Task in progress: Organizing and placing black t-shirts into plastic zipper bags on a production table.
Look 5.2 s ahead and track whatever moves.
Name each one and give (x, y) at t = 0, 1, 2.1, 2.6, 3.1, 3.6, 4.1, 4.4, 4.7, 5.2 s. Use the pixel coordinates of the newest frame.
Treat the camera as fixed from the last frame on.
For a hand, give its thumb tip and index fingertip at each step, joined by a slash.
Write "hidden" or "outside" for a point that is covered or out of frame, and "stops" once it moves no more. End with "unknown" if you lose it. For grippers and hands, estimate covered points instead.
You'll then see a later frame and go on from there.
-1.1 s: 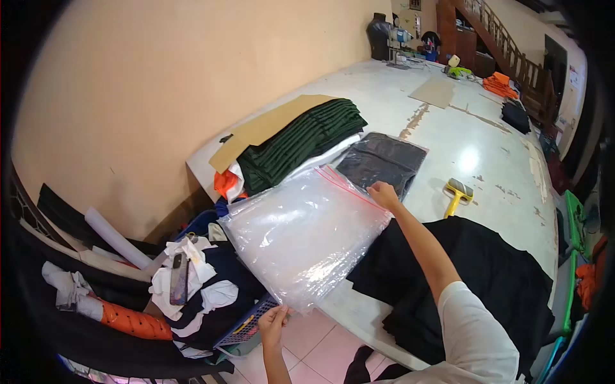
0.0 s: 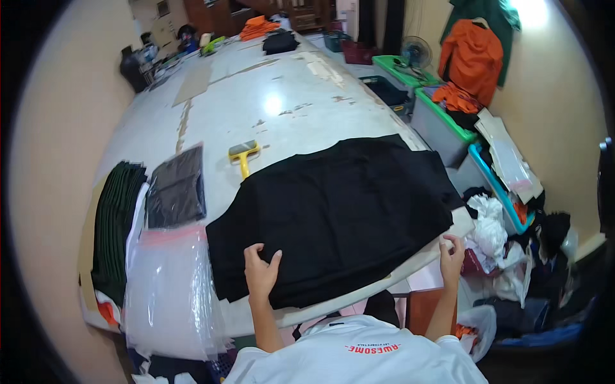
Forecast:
black t-shirt: (338, 216) (342, 205) (339, 224) (341, 239) (334, 195) (338, 216) (339, 217) (332, 214) stops
left hand: (280, 255)/(264, 248) (321, 251)/(316, 243) (275, 242)/(275, 227) (272, 284)/(285, 277) (272, 194)/(275, 181) (299, 257)/(309, 244) (297, 256)/(302, 246) (299, 232)/(285, 228) stops
right hand: (443, 242)/(445, 238) (334, 269)/(331, 241) (412, 259)/(391, 261) (441, 261)/(415, 257) (401, 147)/(399, 143) (413, 213)/(406, 199) (399, 225)/(401, 223) (387, 207)/(395, 215) stops

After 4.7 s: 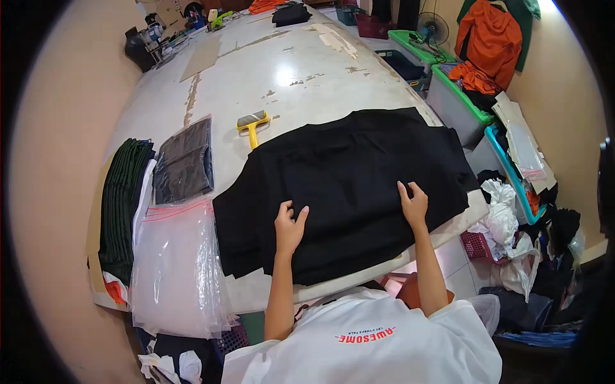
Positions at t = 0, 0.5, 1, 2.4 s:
left hand: (306, 208)/(295, 203) (305, 210)/(295, 206) (305, 208)/(295, 204) (298, 169)/(284, 167)
right hand: (401, 183)/(406, 190) (404, 185)/(408, 190) (403, 184)/(407, 188) (378, 156)/(387, 156)

